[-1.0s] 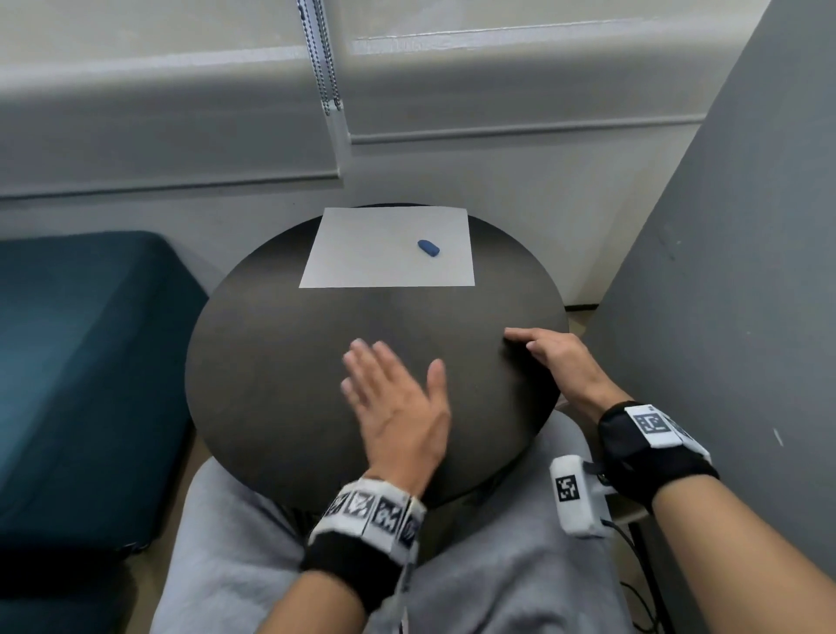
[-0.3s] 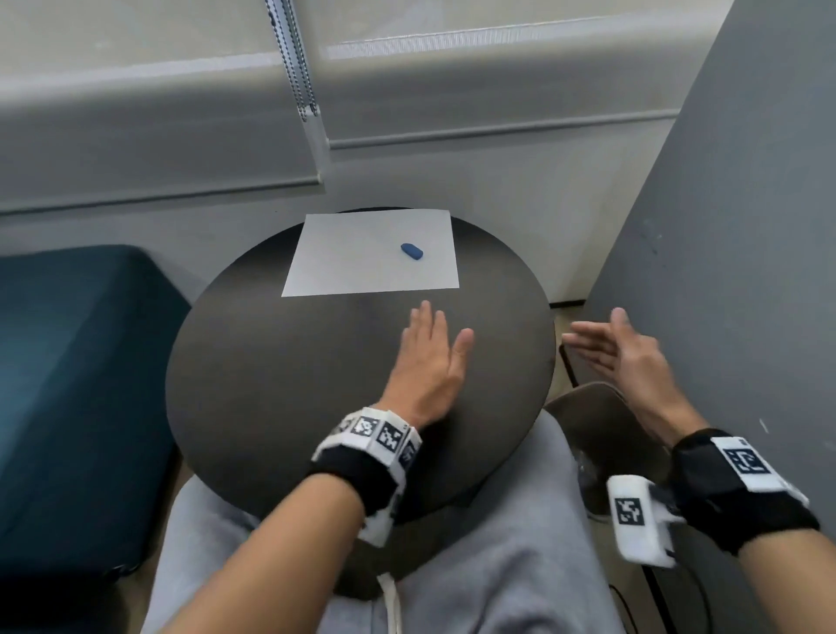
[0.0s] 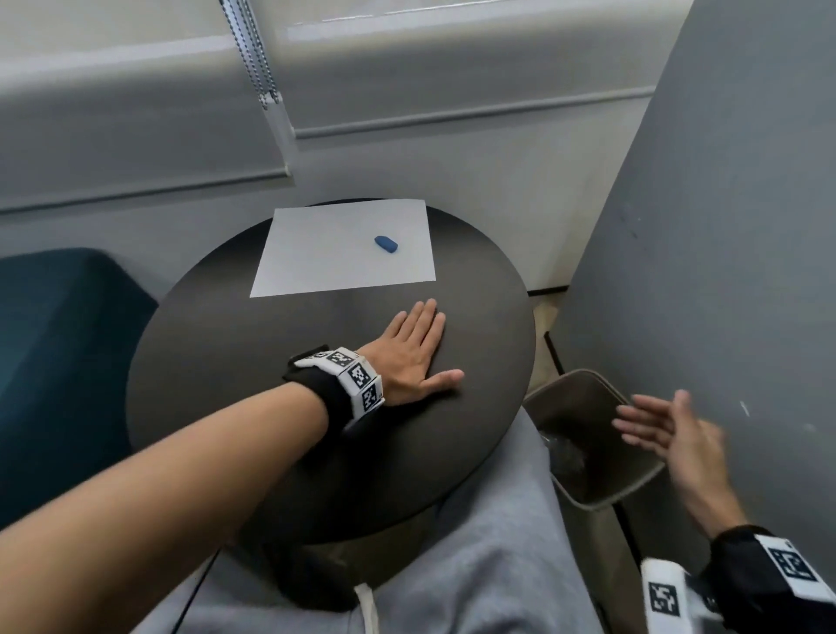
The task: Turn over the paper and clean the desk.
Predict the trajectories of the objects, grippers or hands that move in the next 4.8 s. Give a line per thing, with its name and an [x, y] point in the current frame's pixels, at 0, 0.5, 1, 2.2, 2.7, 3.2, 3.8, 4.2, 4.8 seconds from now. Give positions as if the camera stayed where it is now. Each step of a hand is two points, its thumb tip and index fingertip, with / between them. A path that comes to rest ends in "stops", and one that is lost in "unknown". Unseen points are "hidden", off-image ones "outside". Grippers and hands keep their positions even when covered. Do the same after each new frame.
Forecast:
brown plastic trash bin: [590, 438] [590, 438] [590, 438] [590, 492] [601, 447] [587, 459] [601, 457] [602, 459] [608, 450]
left hand: [460, 376]/[440, 317] [504, 381]/[510, 315] [460, 406]/[393, 360] [472, 395]/[426, 352] [551, 420]/[493, 361] [499, 360]/[463, 309] [480, 422]/[416, 355] [535, 421]/[450, 380] [596, 433]/[525, 383]
right hand: [691, 394]/[631, 394] [675, 425]/[622, 427] [651, 472]/[660, 471] [639, 498]/[650, 504] [642, 468]/[653, 466] [635, 482]/[651, 476] [640, 482]/[661, 480] [637, 475]/[652, 470] [634, 476]/[648, 468]

